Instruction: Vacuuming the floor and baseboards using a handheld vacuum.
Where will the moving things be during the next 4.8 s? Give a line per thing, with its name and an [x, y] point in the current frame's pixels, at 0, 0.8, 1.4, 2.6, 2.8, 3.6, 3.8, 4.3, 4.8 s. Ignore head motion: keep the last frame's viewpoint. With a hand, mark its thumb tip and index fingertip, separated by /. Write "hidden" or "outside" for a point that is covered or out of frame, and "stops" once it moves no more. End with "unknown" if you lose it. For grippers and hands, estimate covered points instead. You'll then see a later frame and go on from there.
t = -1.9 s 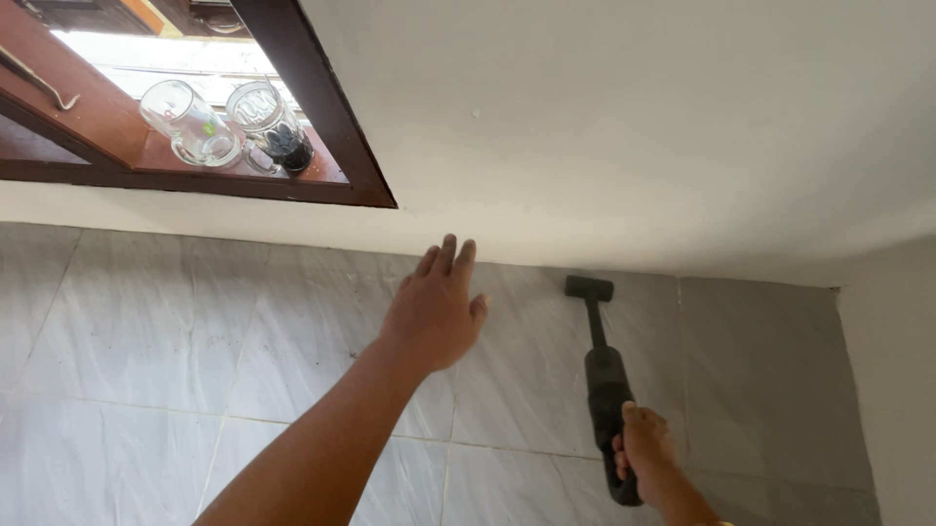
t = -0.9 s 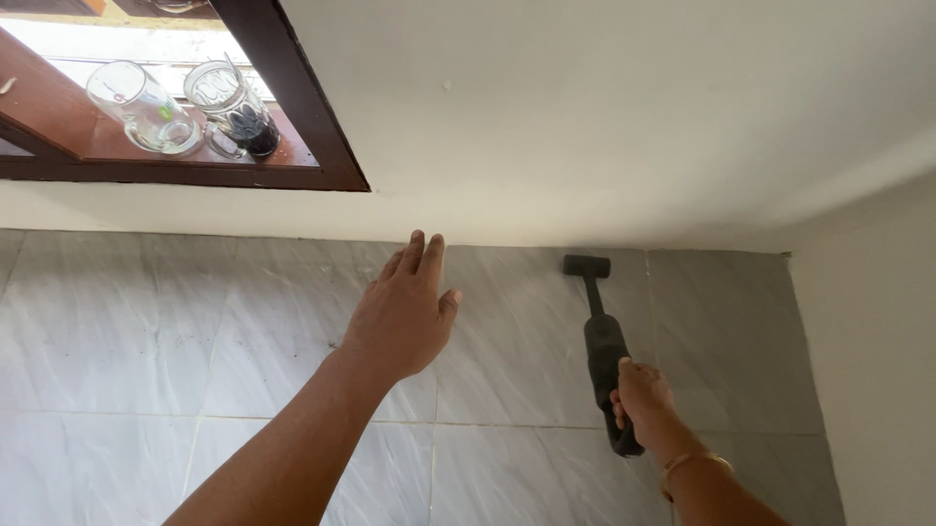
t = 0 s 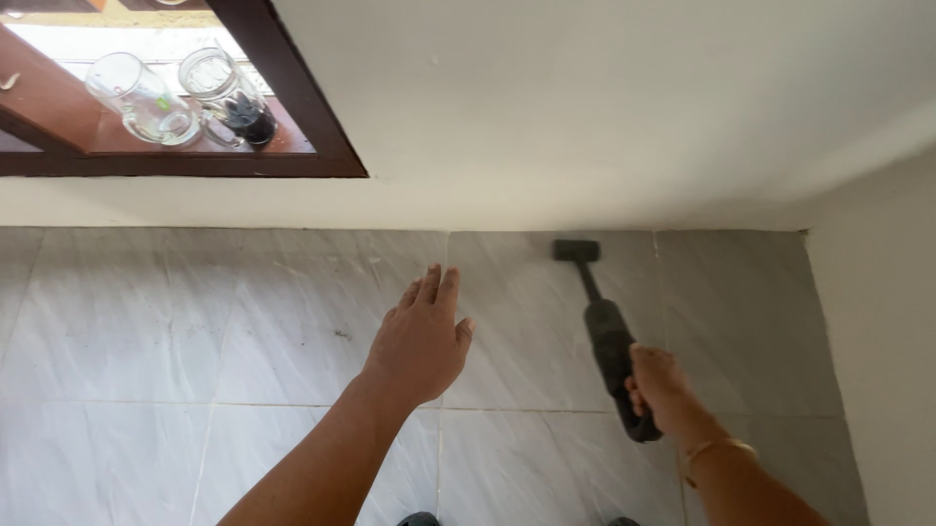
black handheld vacuum: [610, 338] [491, 362] [668, 374] [681, 401] [694, 404] [542, 407] [629, 412] [625, 423] [503, 419]
left hand: [467, 322]/[448, 271] [469, 343]/[450, 292] [474, 347]/[457, 297] [492, 351]/[474, 300] [493, 353]/[478, 303] [458, 364]/[441, 315] [473, 363]/[454, 312] [502, 361]/[483, 310] [470, 362]/[455, 308]
right hand: [635, 346]/[630, 368] [508, 369]/[504, 398] [688, 384]/[677, 409] [704, 416]/[691, 442] [722, 419]/[706, 443] [561, 427]/[558, 454] [653, 433]/[647, 463] [642, 442]/[629, 469] [520, 442]/[520, 466]

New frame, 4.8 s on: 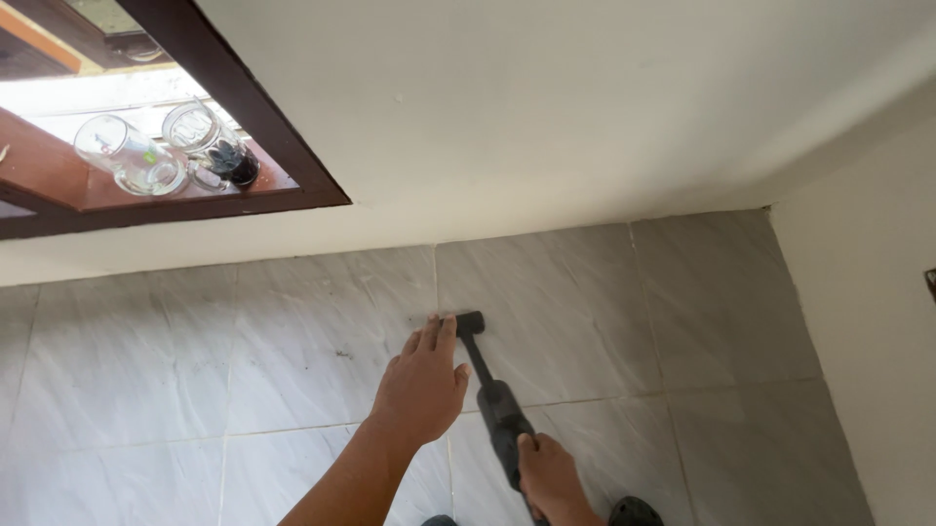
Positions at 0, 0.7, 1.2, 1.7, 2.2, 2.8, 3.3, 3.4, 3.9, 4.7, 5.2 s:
black handheld vacuum: [503, 416] [677, 413] [563, 424] [581, 420] [644, 432] [533, 440] [665, 438] [653, 445] [513, 460] [647, 437] [515, 443]
left hand: [463, 367]/[444, 318] [502, 396]/[480, 348] [496, 410]/[472, 363] [463, 422]/[441, 375] [467, 433]/[442, 382] [455, 460]/[431, 409] [465, 453]/[442, 401] [468, 451]/[445, 399] [467, 452]/[445, 402] [477, 437]/[454, 387] [470, 434]/[447, 384]
right hand: [521, 437]/[524, 459] [707, 422]/[698, 452] [579, 443]/[573, 472] [605, 437]/[601, 462] [669, 447]/[660, 470] [555, 453]/[552, 477] [688, 451]/[678, 478] [675, 457]/[663, 478] [531, 479]/[524, 510] [665, 452]/[654, 478] [536, 460]/[530, 491]

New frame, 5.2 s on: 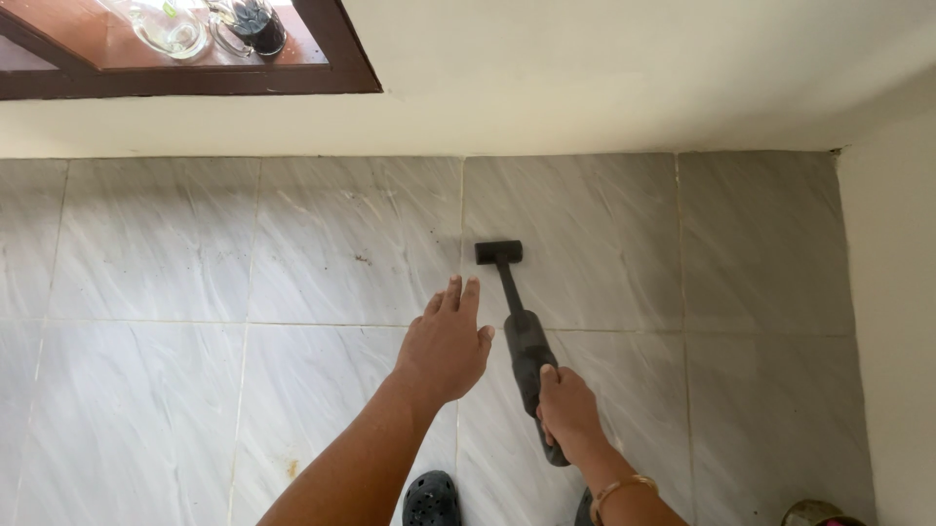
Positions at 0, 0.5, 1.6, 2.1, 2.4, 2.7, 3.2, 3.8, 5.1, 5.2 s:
black handheld vacuum: [528, 349] [653, 332] [675, 330] [514, 348] [568, 351] [701, 368] [558, 360] [667, 369] [715, 404] [712, 406]
left hand: [487, 328]/[468, 280] [486, 320]/[466, 274] [489, 274]/[472, 224] [474, 308]/[459, 259] [472, 316]/[456, 266] [497, 322]/[480, 270] [497, 326]/[482, 276] [502, 322]/[483, 271] [514, 336]/[495, 285] [512, 338]/[494, 286]
right hand: [547, 367]/[538, 395] [672, 343]/[656, 371] [695, 339]/[680, 367] [529, 361]/[524, 389] [589, 366]/[583, 392] [727, 383]/[711, 407] [570, 376]/[555, 398] [691, 388]/[681, 415] [733, 419]/[719, 452] [740, 424]/[720, 449]

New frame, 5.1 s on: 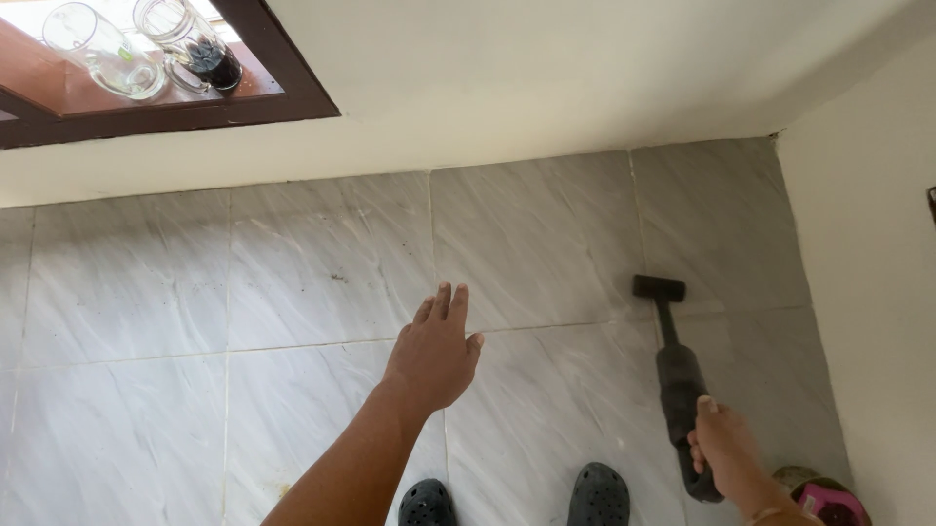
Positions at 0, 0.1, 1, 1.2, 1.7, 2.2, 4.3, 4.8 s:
black handheld vacuum: [680, 384] [678, 387] [460, 350] [496, 312] outside hidden hidden hidden
left hand: [476, 336]/[455, 289] [474, 338]/[455, 291] [385, 347]/[352, 286] [374, 343]/[330, 250] unknown
right hand: [698, 397]/[689, 430] [704, 402]/[689, 427] [491, 376]/[487, 415] [536, 337]/[535, 369] outside unknown

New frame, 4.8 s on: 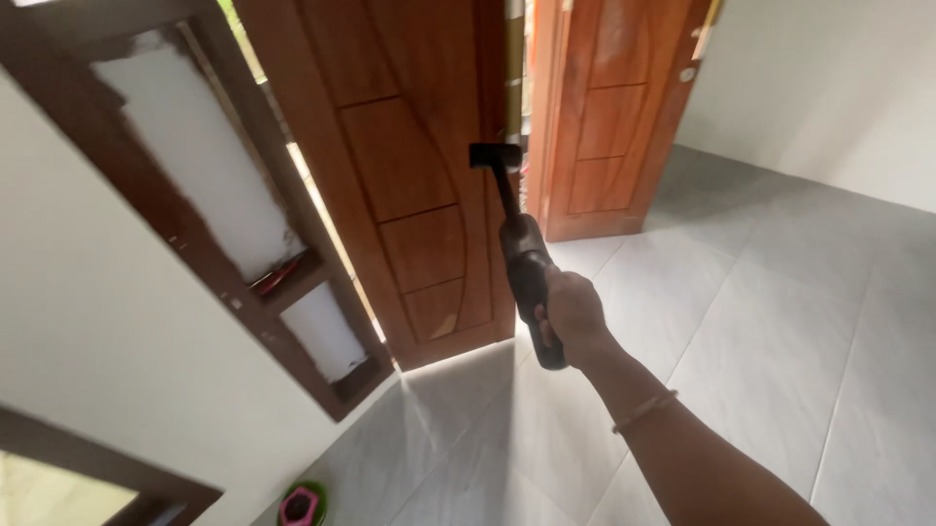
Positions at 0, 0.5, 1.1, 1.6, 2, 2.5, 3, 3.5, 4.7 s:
black handheld vacuum: [526, 254] [792, 228] [935, 210] [916, 141] [886, 123] [859, 71] [808, 42] [757, 30] [739, 73]
wooden door with long bar handle: [614, 114] [614, 114] [614, 114] [614, 114] [614, 114] [614, 114] [629, 17] [619, 14] [579, 107]
right hand: [557, 267]/[543, 291] [828, 243]/[798, 264] outside outside/[919, 172] [916, 127]/[892, 144] [883, 72]/[866, 91] [827, 40]/[814, 57] [773, 28]/[767, 43] [747, 67]/[751, 77]

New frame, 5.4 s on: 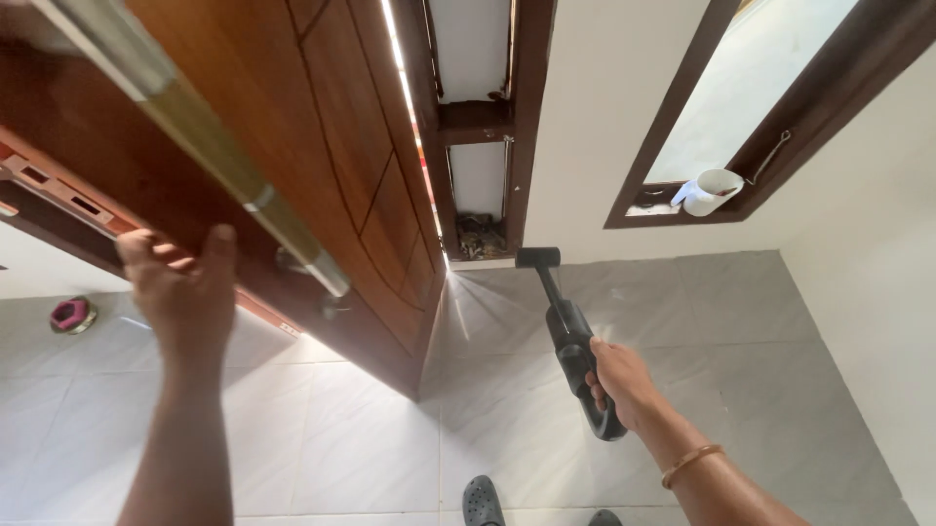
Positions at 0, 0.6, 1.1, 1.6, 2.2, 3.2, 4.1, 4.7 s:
black handheld vacuum: [570, 338] [708, 359] [769, 390] [769, 361] [765, 338] [877, 365] [899, 383] [809, 370]
wooden door with long bar handle: [278, 190] [453, 171] [489, 144] [491, 109] [489, 102] [516, 201] stops
left hand: [220, 230]/[173, 234] [486, 259]/[483, 216] [614, 149]/[621, 132] [630, 110]/[642, 72] [645, 78]/[648, 51] [769, 283]/[764, 265] [854, 391]/[839, 378] [773, 379]/[766, 372]
right hand: [596, 338]/[584, 360] [737, 365]/[721, 389] [801, 400]/[775, 422] [797, 373]/[772, 391] [792, 349]/[769, 365] [906, 376]/[893, 382] [917, 395]/[900, 398] [815, 380]/[804, 381]

